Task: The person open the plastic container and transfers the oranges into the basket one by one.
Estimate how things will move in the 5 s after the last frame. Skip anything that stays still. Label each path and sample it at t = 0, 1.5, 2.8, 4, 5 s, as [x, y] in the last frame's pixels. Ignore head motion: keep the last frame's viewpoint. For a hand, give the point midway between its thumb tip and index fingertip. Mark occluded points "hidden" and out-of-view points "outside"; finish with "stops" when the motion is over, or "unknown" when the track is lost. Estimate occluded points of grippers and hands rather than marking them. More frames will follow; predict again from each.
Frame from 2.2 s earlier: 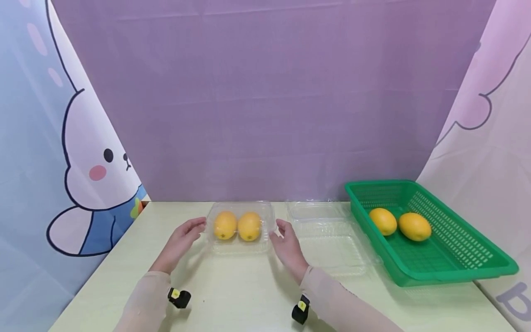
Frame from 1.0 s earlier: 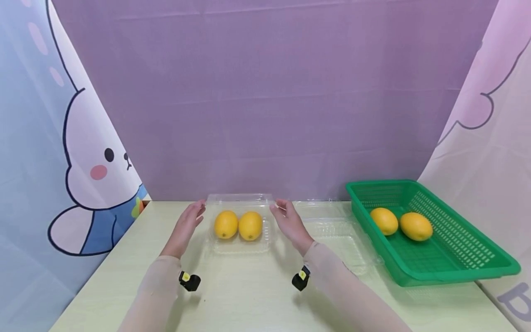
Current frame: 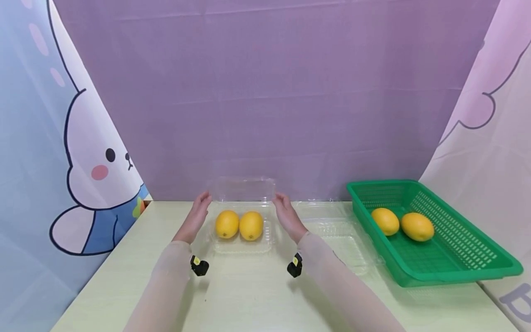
left hand: [206, 193] [211, 197] [211, 219] [210, 225] [209, 226]
right hand: [274, 195] [272, 204] [272, 220] [272, 227] [293, 229]

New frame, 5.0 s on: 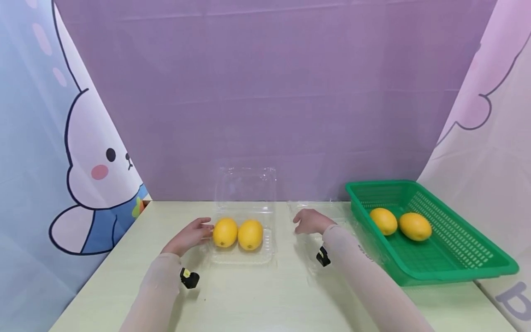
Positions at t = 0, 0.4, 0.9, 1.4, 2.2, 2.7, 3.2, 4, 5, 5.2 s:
yellow-orange citrus fruit: [251, 235] [251, 235] [251, 235] [251, 235] [251, 235] [251, 235] [251, 235] [259, 241] stops
left hand: [209, 225] [210, 226] [215, 229] [217, 233] stops
right hand: [293, 228] [289, 223] [281, 226] [281, 228] [278, 226] [266, 224] [256, 230] [251, 237] stops

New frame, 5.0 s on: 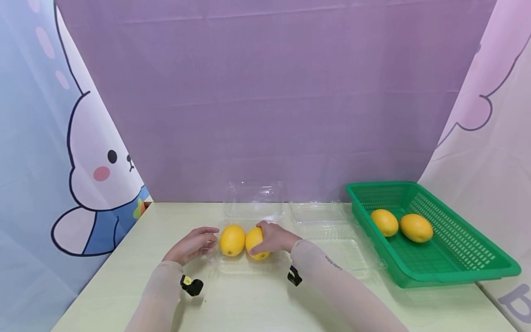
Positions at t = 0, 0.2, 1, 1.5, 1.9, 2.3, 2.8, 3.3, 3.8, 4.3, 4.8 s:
yellow-orange citrus fruit: [258, 243] [258, 243] [259, 236] [265, 232] [271, 231] [279, 229] [290, 224] [301, 217] [318, 213] [338, 208] [353, 206]
right hand: [252, 239] [251, 238] [253, 231] [259, 229] [266, 227] [273, 225] [284, 220] [295, 215] [314, 209] [333, 203] [348, 200]

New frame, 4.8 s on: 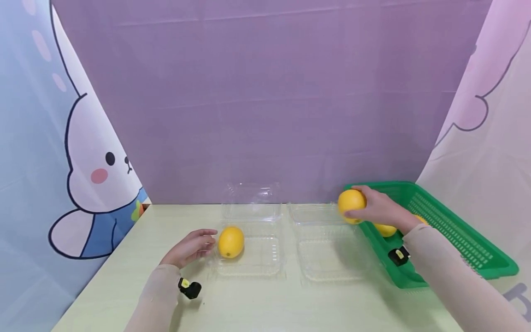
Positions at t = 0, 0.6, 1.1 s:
yellow-orange citrus fruit: [352, 207] [375, 208] [392, 217]
right hand: [347, 201] [370, 202] [387, 210]

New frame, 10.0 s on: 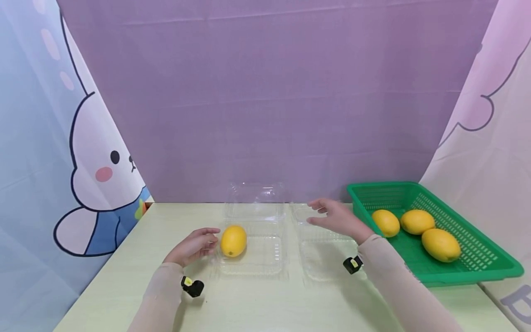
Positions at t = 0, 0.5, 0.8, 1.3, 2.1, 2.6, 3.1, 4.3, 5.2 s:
right hand: [307, 213] [288, 214] [278, 216] [265, 222] [247, 229] [239, 230] [234, 231] [226, 236] [225, 237]

